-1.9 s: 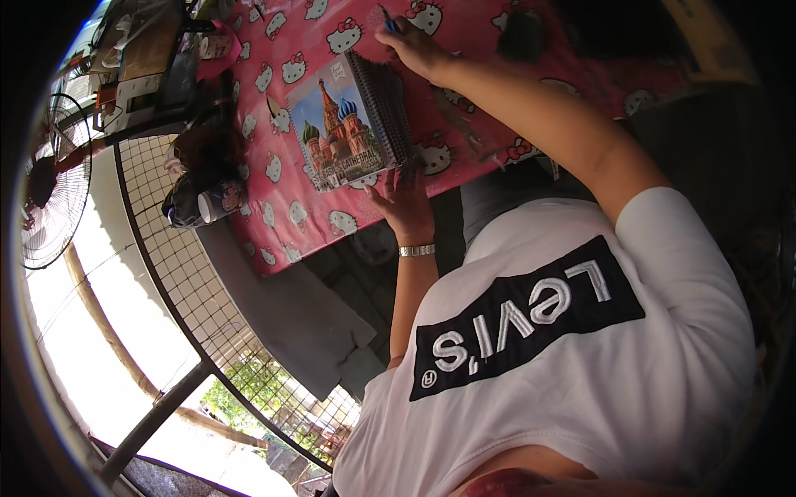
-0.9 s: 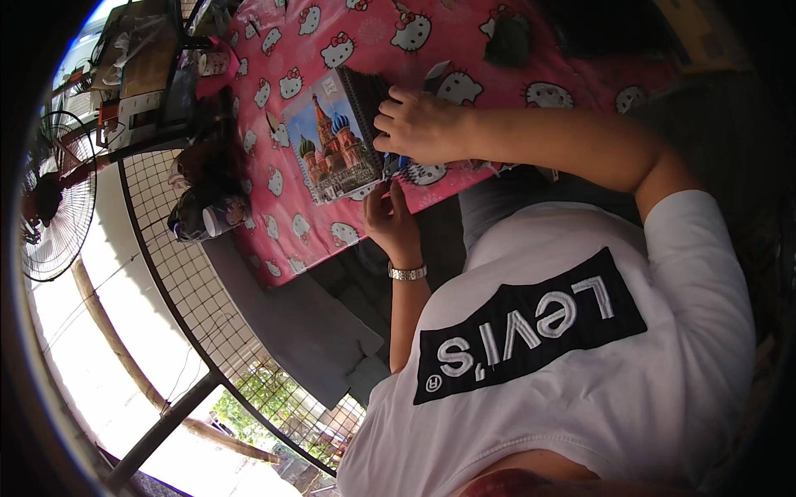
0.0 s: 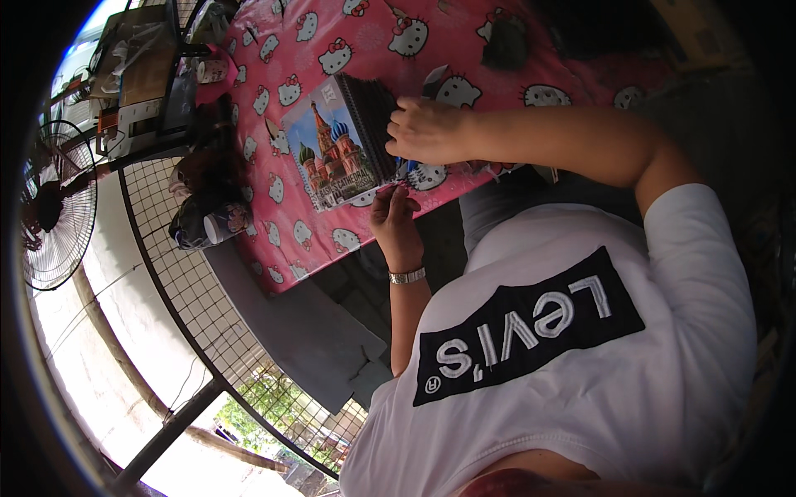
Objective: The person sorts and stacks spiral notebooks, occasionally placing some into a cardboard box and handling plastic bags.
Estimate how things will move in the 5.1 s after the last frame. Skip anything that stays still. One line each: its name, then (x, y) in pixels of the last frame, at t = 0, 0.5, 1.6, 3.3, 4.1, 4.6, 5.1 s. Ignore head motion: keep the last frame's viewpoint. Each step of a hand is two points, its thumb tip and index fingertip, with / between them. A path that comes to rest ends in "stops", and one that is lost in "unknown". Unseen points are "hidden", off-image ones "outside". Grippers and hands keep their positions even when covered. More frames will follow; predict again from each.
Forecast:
blue-handled pliers: (404, 168) (407, 157) (409, 157) (417, 156) stops
left hand: (400, 189)/(398, 187) (398, 189)/(396, 188) (400, 184)/(398, 188) (398, 182)/(395, 182) (401, 183)/(400, 183) (404, 179)/(405, 178) (416, 175)/(413, 177)

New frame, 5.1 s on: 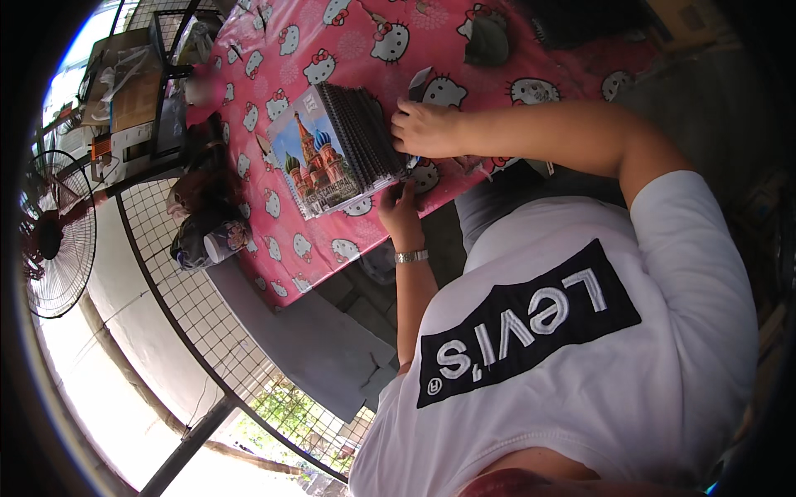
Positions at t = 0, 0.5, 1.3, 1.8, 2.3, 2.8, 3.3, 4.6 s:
blue-handled pliers: (409, 163) (410, 166) (460, 186) (464, 154) (416, 154) (396, 174) (397, 167) (395, 163)
left hand: (410, 180)/(408, 183) (411, 181)/(404, 183) (424, 191)/(444, 180) (378, 264)/(394, 256) (362, 132)/(333, 125) (361, 150)/(344, 125) (367, 152)/(348, 123) (366, 154)/(353, 122)
right hand: (411, 142)/(411, 136) (413, 148)/(415, 141) (471, 187)/(456, 170) (461, 168)/(455, 144) (431, 169)/(401, 148) (410, 185)/(383, 169) (403, 184)/(391, 168) (409, 174)/(387, 163)

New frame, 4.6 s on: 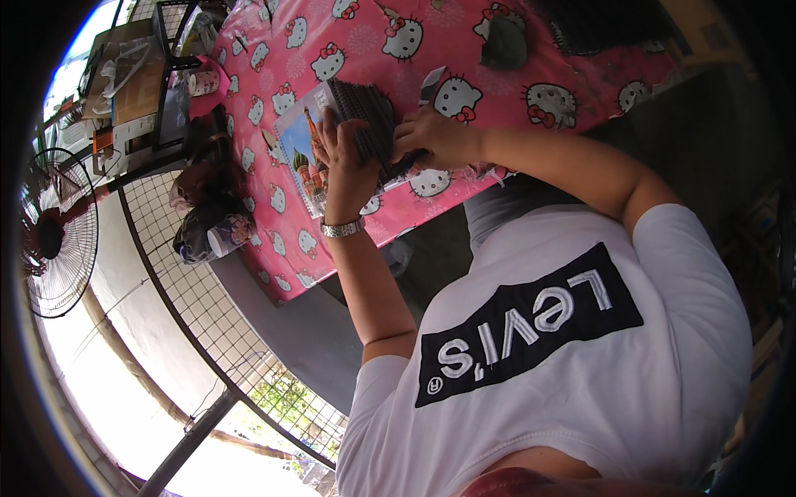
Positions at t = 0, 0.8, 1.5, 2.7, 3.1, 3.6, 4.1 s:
left hand: (375, 154)/(362, 122) (371, 158)/(364, 126) (379, 154)/(361, 118) (393, 146)/(363, 114) (393, 146)/(362, 112) (396, 144)/(363, 112) (401, 141)/(365, 110)
right hand: (419, 176)/(397, 164) (414, 181)/(399, 171) (419, 176)/(401, 158) (424, 173)/(406, 159) (421, 176)/(415, 168) (424, 173)/(413, 163) (427, 175)/(407, 157)

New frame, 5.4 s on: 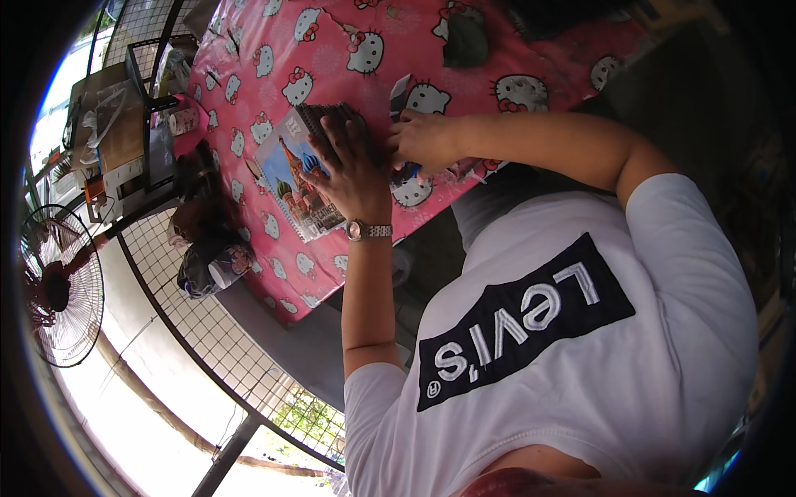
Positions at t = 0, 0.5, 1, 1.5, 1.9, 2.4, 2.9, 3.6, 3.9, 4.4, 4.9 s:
stack of cathedral-cover spiral notebooks: (313, 171) (314, 172) (314, 171) (322, 167) (321, 162) (322, 177) (323, 174) (326, 187) (366, 235) (338, 214) (266, 120)
blue-handled pliers: (405, 171) (398, 175) (400, 175) (398, 163) (425, 117) stops
left hand: (388, 155)/(349, 120) (374, 153)/(353, 122) (373, 151)/(351, 122) (319, 168)/(287, 150) (281, 192)/(301, 178) (298, 204)/(311, 192) (326, 227)/(330, 207) (342, 236)/(358, 211) (364, 257)/(380, 242) (346, 234)/(340, 212) (262, 160)/(270, 152)
right hand: (426, 180)/(399, 169) (416, 181)/(403, 170) (420, 177)/(400, 169) (417, 165)/(406, 148) (353, 161)/(354, 140) (350, 166)/(353, 158) (344, 158)/(350, 149) (344, 168)/(355, 174) (389, 218)/(400, 204) (413, 186)/(320, 132) (279, 113)/(274, 98)

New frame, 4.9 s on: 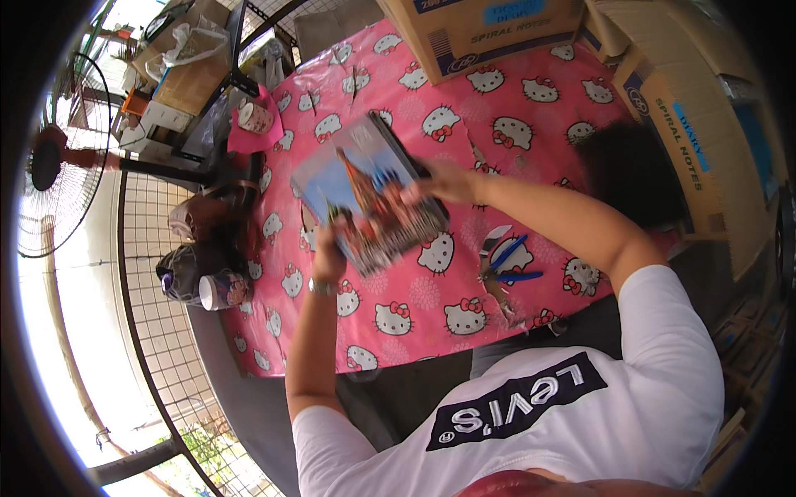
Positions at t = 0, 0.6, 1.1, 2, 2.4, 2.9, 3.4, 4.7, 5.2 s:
stack of cathedral-cover spiral notebooks: (371, 193) (387, 93) (372, 95) (383, 94) stops
blue-handled pliers: (504, 266) (504, 266) (504, 266) (504, 266) (504, 266) (504, 266) (504, 266) (549, 271) (599, 268)
stack of Parthenon-cover notebooks: hidden hidden hidden (759, 118) (759, 118) hidden hidden (578, 221) (552, 237)
left hand: (338, 225)/(346, 220) (356, 92)/(367, 92) (343, 94)/(353, 96) (414, 222)/(399, 205) (406, 253)/(393, 240) (507, 256)/(502, 238) (577, 233)/(576, 213) (503, 243)/(502, 188) (497, 259)/(495, 218)
right hand: (405, 202)/(390, 177) (405, 78)/(403, 92) (392, 78)/(395, 91) unknown

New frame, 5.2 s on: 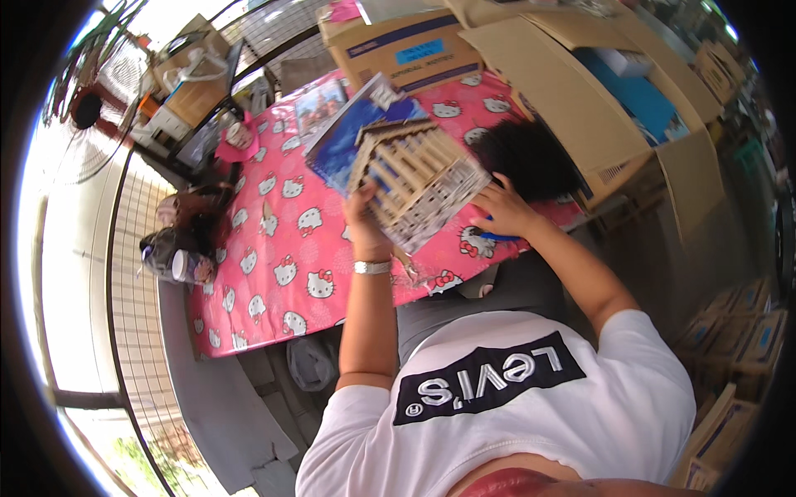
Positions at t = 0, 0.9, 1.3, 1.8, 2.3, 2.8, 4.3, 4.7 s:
stack of Parthenon-cover notebooks: (397, 163) (404, 255) (406, 258) (397, 244) stops
stack of Parthenon-cover notebooks: (624, 62) (613, 62) (616, 56) (612, 56) (623, 47) (603, 17) (395, 204) (396, 221)
left hand: (368, 188)/(374, 170) (395, 241)/(401, 234) (397, 243)/(401, 234) (378, 245)/(379, 214) (415, 287)/(406, 263) (412, 145)/(424, 119) (377, 217)/(381, 203) (380, 221)/(399, 201)
right hand: (476, 221)/(468, 199) (626, 52)/(628, 60) (628, 39)/(629, 58) (621, 39)/(618, 51) (632, 30)/(631, 32) (604, 51)/(618, 41) (527, 120)/(523, 114) (469, 174)/(454, 159)

